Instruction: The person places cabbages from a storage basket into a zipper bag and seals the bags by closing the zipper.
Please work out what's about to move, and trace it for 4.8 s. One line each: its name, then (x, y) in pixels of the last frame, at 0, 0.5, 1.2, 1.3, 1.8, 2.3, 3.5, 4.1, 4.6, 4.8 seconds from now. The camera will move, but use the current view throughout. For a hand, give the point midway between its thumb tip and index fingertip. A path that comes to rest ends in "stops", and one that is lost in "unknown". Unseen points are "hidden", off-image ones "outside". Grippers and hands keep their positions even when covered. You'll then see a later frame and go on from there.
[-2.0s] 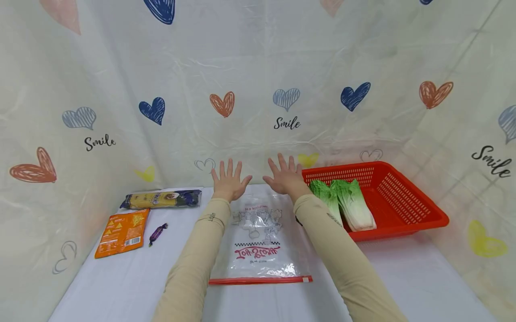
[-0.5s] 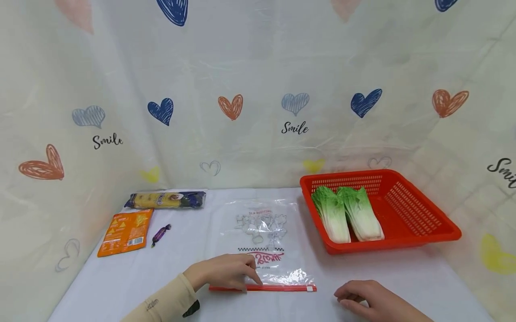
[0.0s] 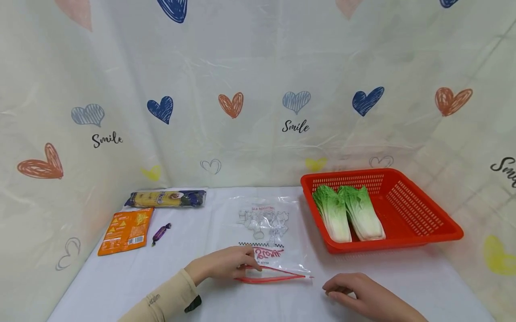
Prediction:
clear printed bag with red zipper: (263, 236) (259, 224) (254, 220) (255, 220) (258, 219) (261, 217) (259, 228) (257, 225) (261, 206) (259, 202)
left hand: (262, 274) (261, 241) (276, 227) (277, 227) (272, 220) (260, 191) (276, 209) (276, 214) (255, 184) (254, 182)
right hand: (334, 298) (318, 284) (290, 218) (288, 216) (289, 221) (300, 208) (292, 203) (289, 203) (296, 201) (294, 198)

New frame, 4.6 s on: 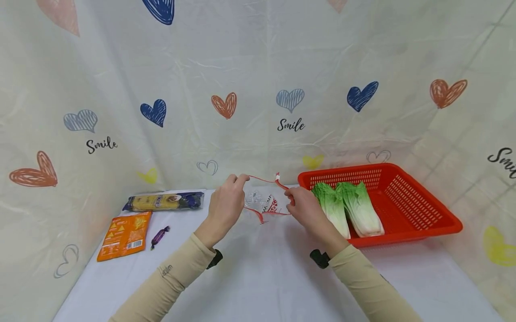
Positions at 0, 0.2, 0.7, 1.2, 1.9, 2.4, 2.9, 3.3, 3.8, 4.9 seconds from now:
clear printed bag with red zipper: (258, 206) (256, 202) (251, 213) (248, 220) (247, 221) (247, 221) (246, 221) (246, 222) (246, 222) (246, 226)
green and white napa cabbage: (361, 210) (361, 210) (361, 210) (361, 210) (361, 210) (360, 210) (361, 208) (363, 188) (349, 168) (281, 192)
left hand: (251, 184) (250, 182) (256, 196) (261, 201) (263, 202) (263, 202) (262, 202) (262, 202) stops
right hand: (294, 200) (291, 197) (291, 199) (302, 184) (362, 179) (360, 199) (358, 197) (365, 178) (354, 158) (289, 182)

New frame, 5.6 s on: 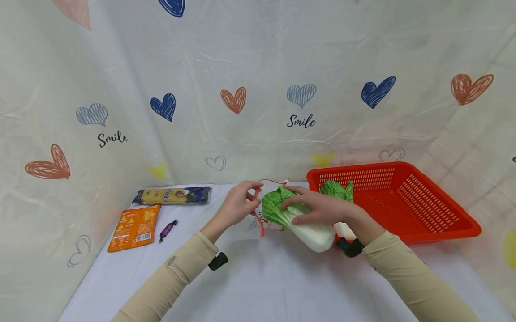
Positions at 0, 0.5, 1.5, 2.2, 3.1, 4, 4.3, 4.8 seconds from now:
clear printed bag with red zipper: (253, 216) (254, 221) (256, 216) (255, 217) (265, 212) stops
green and white napa cabbage: (297, 219) (293, 220) (282, 222) (272, 219) hidden (273, 202) (274, 203) (271, 206)
left hand: (269, 194) (276, 201) (273, 192) (271, 193) (298, 212) (288, 201) (277, 195) (275, 199)
right hand: (294, 218) (288, 213) (282, 208) (287, 221) unknown

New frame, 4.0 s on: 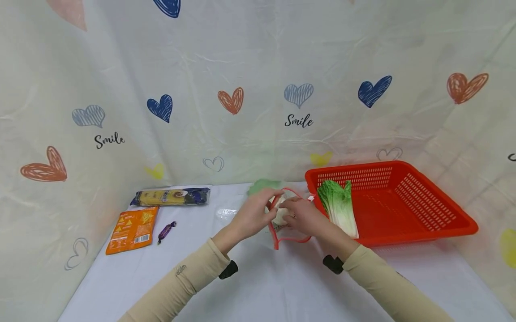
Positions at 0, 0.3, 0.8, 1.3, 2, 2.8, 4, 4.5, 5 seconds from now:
green and white napa cabbage: (339, 209) (339, 209) (339, 209) (339, 209) (340, 210) (342, 206) (316, 202) (293, 220) (289, 229)
left hand: (286, 201) (275, 195) (273, 199) (270, 195) (272, 197) (273, 198) (268, 195) stops
right hand: (289, 213) (302, 211) (352, 199) (354, 196) (349, 205) (341, 204) (331, 205) (304, 228) (292, 238)

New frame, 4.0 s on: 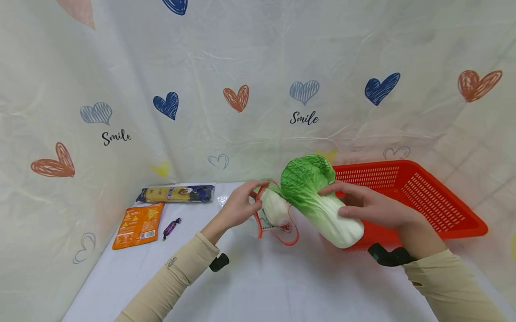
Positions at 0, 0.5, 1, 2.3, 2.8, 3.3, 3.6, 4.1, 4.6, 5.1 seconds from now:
clear printed bag with red zipper: (263, 209) (258, 208) (261, 207) (274, 199) (269, 204) (265, 202) (267, 199) (256, 206) (256, 202) (254, 202)
green and white napa cabbage: (272, 204) (271, 198) (271, 192) hidden hidden hidden (268, 205) (246, 204) (244, 198) (243, 200)
green and white napa cabbage: (322, 200) (298, 219) (294, 228) (286, 198) (278, 212) (274, 201) (278, 194) (280, 208) (277, 204) (276, 200)
right hand: (336, 204) (309, 226) (297, 237) (295, 183) (274, 200) (278, 199) (283, 198) (280, 197) (277, 201) (282, 218)

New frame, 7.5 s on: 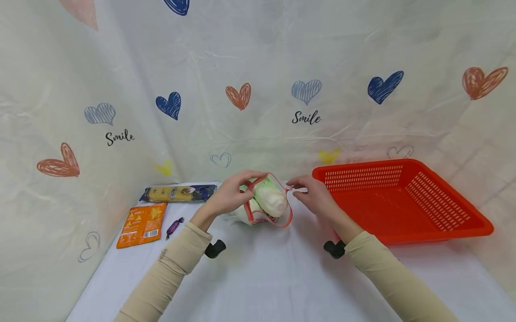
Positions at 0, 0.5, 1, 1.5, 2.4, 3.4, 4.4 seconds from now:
clear printed bag with red zipper: (258, 201) (258, 200) (275, 198) (283, 199) (282, 189) (276, 194) (278, 196)
green and white napa cabbage: (245, 211) (249, 216) (277, 220) (283, 219) (269, 204) (263, 209) (266, 212)
green and white napa cabbage: (268, 196) (272, 197) (290, 193) (295, 191) (294, 189) (289, 195) (292, 197)
left hand: (267, 184) (249, 166) (241, 157) (249, 184) (233, 157) (237, 167) (317, 160)
right hand: (298, 188) (300, 178) (312, 151) (322, 152) (330, 149) (329, 157) (325, 159)

